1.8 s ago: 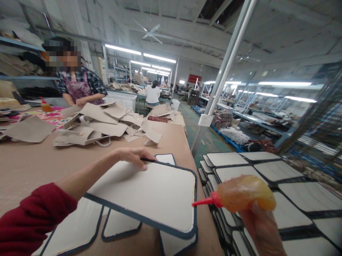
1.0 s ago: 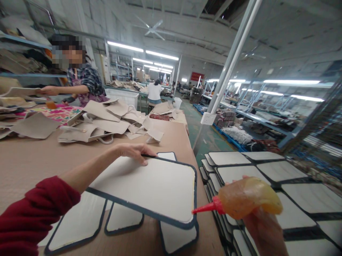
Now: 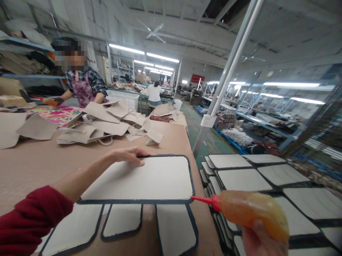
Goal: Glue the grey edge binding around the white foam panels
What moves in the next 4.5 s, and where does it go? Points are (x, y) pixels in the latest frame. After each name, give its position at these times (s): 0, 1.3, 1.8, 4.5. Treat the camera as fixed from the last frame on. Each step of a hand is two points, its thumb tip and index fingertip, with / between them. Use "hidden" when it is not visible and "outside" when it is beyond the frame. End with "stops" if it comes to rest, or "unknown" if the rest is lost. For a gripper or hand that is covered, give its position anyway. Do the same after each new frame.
amber glue bottle with red nozzle: (248, 211) (238, 208) (232, 210) (219, 208)
white foam panel with grey binding: (142, 179) (144, 196) (151, 196) (167, 168)
left hand: (145, 167)/(156, 163) (150, 176)/(157, 171) (152, 177)/(159, 171) (163, 158)/(166, 154)
right hand: (251, 213)/(262, 200) (237, 209)/(252, 203) (231, 210)/(246, 204) (216, 209)/(222, 194)

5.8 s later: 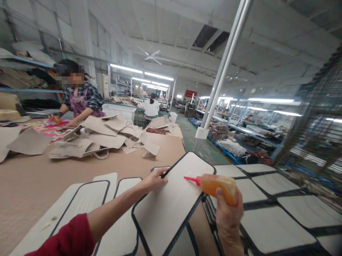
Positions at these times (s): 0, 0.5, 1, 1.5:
amber glue bottle with red nozzle: hidden (229, 198) (217, 194) (191, 198)

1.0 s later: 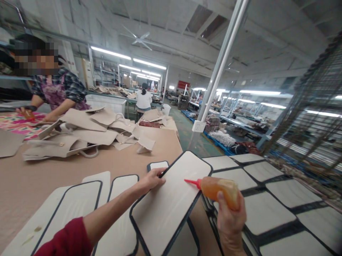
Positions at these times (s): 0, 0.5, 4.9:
amber glue bottle with red nozzle: (218, 190) (193, 197) hidden
left hand: (166, 183)/(173, 175) (170, 184)/(176, 177) (199, 234)/(194, 231)
right hand: (217, 193)/(229, 189) (202, 195)/(211, 187) unknown

